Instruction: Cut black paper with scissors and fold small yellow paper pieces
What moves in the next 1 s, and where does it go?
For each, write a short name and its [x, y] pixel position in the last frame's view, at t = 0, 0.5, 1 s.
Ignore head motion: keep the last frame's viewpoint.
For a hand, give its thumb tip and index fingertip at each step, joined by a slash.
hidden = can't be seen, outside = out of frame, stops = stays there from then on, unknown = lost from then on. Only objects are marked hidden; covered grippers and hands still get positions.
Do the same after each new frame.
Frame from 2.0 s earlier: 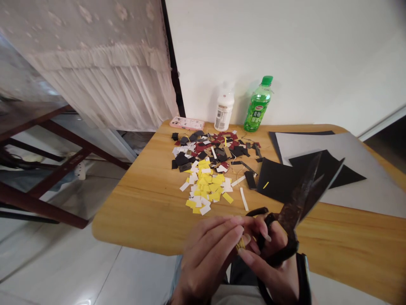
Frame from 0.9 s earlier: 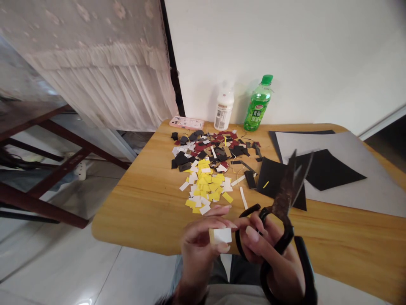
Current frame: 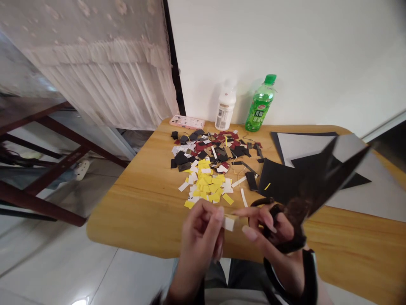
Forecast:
large black-handled scissors: [296, 212] [301, 215] [302, 204]
stack of small yellow and white paper pieces: [228, 223] [243, 212] [243, 207]
left hand: [221, 208]/[218, 226] [231, 196]/[236, 217] [231, 193]/[235, 212]
right hand: [240, 226]/[261, 232] [235, 214]/[259, 218] [259, 205]/[261, 212]

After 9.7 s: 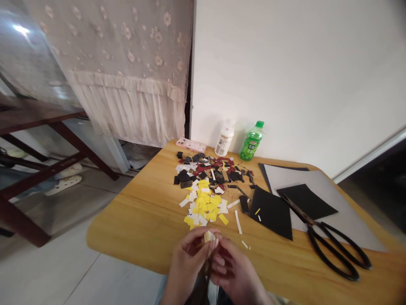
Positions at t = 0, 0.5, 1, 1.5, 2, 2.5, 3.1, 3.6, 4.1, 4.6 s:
stack of small yellow and white paper pieces: [211, 237] [210, 233] [204, 235] [187, 232] [206, 249] [206, 237] [219, 248] [225, 271] [213, 244] [213, 235]
right hand: [219, 233]/[215, 247] [216, 229]/[216, 245] [213, 235]/[217, 247] [209, 211]/[213, 219] [216, 236]/[216, 255] unknown

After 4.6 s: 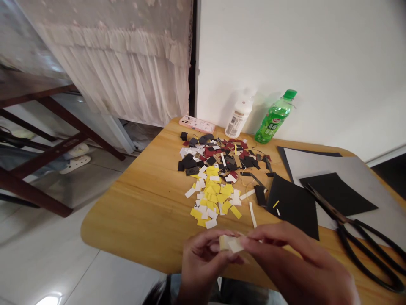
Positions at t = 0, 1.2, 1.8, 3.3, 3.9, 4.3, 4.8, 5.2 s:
stack of small yellow and white paper pieces: [228, 243] [229, 239] [229, 241] [238, 280] [230, 258] [230, 248] [242, 254] [240, 254]
left hand: [240, 249]/[231, 237] [235, 246]/[229, 232] [238, 250]/[232, 233] [255, 303]/[249, 272] [238, 269]/[231, 248] [240, 256]/[232, 241] [250, 259]/[246, 245] [252, 261]/[247, 244]
right hand: [254, 242]/[244, 246] [249, 256]/[231, 253] [250, 251]/[240, 263] [218, 214]/[217, 211] [234, 222]/[229, 225] [252, 240]/[256, 248] [245, 240]/[255, 252] [243, 242]/[252, 256]

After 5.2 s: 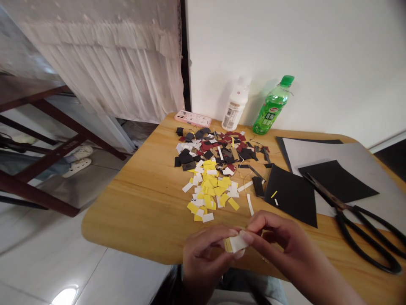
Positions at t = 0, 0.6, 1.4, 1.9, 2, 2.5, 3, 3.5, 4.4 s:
stack of small yellow and white paper pieces: [235, 244] [225, 244] [223, 239] [220, 230] [220, 231] [229, 234] [228, 235] [228, 237] [221, 230]
left hand: [246, 251]/[241, 234] [239, 253]/[235, 238] [232, 245]/[224, 231] [226, 233]/[221, 222] [228, 235]/[223, 223] [227, 235]/[231, 225] [228, 238]/[232, 227] [227, 240]/[231, 228] [223, 234]/[222, 224]
right hand: [237, 233]/[247, 246] [235, 234]/[240, 233] [224, 188]/[223, 184] [246, 223]/[235, 226] [250, 235]/[236, 233] [250, 242]/[236, 244] [242, 240]/[236, 248] [241, 249]/[230, 248] [235, 242]/[234, 226]

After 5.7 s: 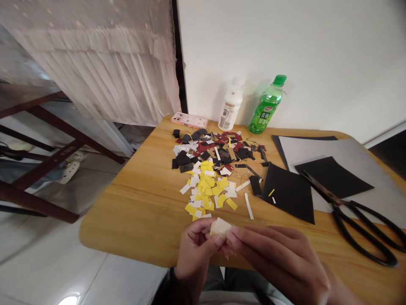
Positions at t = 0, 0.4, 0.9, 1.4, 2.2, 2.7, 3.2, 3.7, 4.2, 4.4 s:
stack of small yellow and white paper pieces: [219, 229] [220, 232] [221, 234] [221, 236] [226, 234] [229, 231] [241, 255] [258, 271] [248, 250] [247, 252]
left hand: [226, 235]/[220, 225] [225, 239]/[221, 226] [228, 245]/[225, 233] [226, 244]/[223, 233] [231, 241]/[235, 230] [231, 230]/[230, 216] [242, 261]/[217, 222] [252, 272]/[246, 260] [230, 279]/[238, 255] [235, 280]/[243, 258]
right hand: [254, 254]/[231, 242] [251, 256]/[230, 242] [257, 259]/[233, 246] [254, 262]/[233, 249] [254, 257]/[235, 248] [256, 256]/[243, 251] [252, 267]/[245, 244] [267, 287]/[266, 264] [260, 231]/[242, 226] [249, 236]/[250, 237]

